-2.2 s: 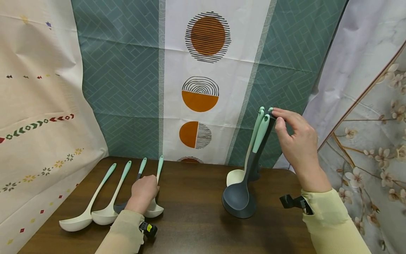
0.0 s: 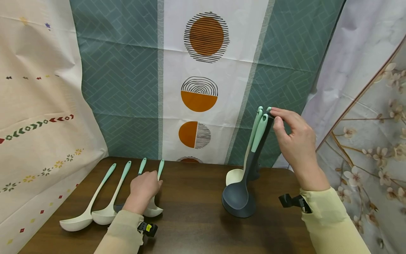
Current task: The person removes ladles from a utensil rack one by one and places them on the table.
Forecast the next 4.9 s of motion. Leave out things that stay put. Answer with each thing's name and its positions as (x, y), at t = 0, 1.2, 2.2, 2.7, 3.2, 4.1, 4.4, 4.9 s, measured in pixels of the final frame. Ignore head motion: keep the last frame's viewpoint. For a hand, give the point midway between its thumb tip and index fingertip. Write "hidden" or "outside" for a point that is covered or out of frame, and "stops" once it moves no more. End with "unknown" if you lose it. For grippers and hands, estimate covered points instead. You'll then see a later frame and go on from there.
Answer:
left hand: (156, 184) (189, 168) (227, 169) (239, 170) (243, 172) (247, 176) stops

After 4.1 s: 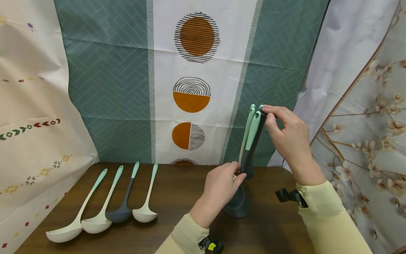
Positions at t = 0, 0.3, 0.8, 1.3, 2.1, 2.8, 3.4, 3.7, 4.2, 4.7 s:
dark gray ladle with mint handle: (242, 167) (243, 167) (241, 168) (241, 167) (238, 165) (234, 163) (223, 163) (212, 165) (204, 166) (196, 169)
left hand: (242, 175) (242, 176) (239, 177) (238, 177) (236, 175) (233, 174) (220, 175) (210, 177) (201, 177) (193, 178)

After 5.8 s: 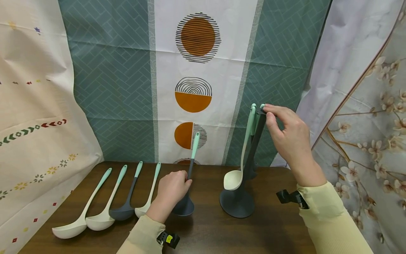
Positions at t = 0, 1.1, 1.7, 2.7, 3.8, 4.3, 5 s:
dark gray ladle with mint handle: (190, 176) (185, 182) (183, 186) (175, 190) (171, 193) stops
left hand: (187, 184) (181, 190) (179, 192) (173, 193) (167, 195) stops

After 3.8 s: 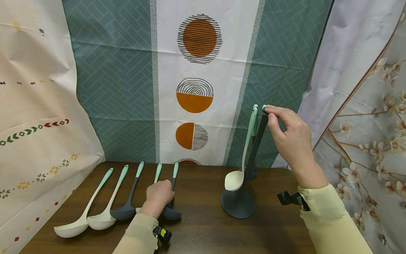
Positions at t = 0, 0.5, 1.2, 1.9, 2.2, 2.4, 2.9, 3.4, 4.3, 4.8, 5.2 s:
dark gray utensil rack: (249, 165) (249, 165) (249, 165) (249, 165) (249, 165) (249, 165) (249, 165) (249, 165) (245, 162) (245, 161) (246, 155)
left hand: (168, 196) (167, 196) (166, 196) (177, 183) (190, 178) (197, 175) (223, 166) (235, 160) (239, 163) (242, 167) (244, 171)

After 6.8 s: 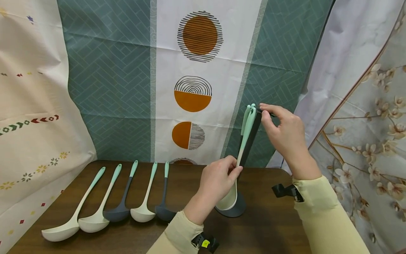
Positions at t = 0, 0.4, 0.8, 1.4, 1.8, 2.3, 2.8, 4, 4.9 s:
cream ladle with mint handle: (239, 159) (239, 159) (240, 160) (237, 158) (236, 157) (236, 157) (236, 157) (208, 164) (196, 176)
left hand: (238, 170) (238, 170) (239, 170) (237, 168) (236, 168) (237, 168) (237, 168) (207, 174) (195, 181)
right hand: (262, 108) (263, 108) (264, 109) (267, 108) (268, 109) (270, 108) (273, 107) (268, 108) (268, 108)

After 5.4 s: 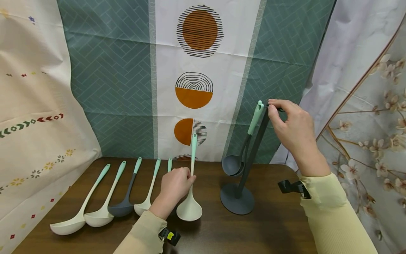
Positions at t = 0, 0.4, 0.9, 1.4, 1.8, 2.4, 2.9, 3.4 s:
cream ladle with mint handle: (192, 179) (190, 183) (189, 186) (188, 189) (187, 192) stops
left hand: (191, 181) (189, 184) (189, 186) (187, 188) (186, 191) stops

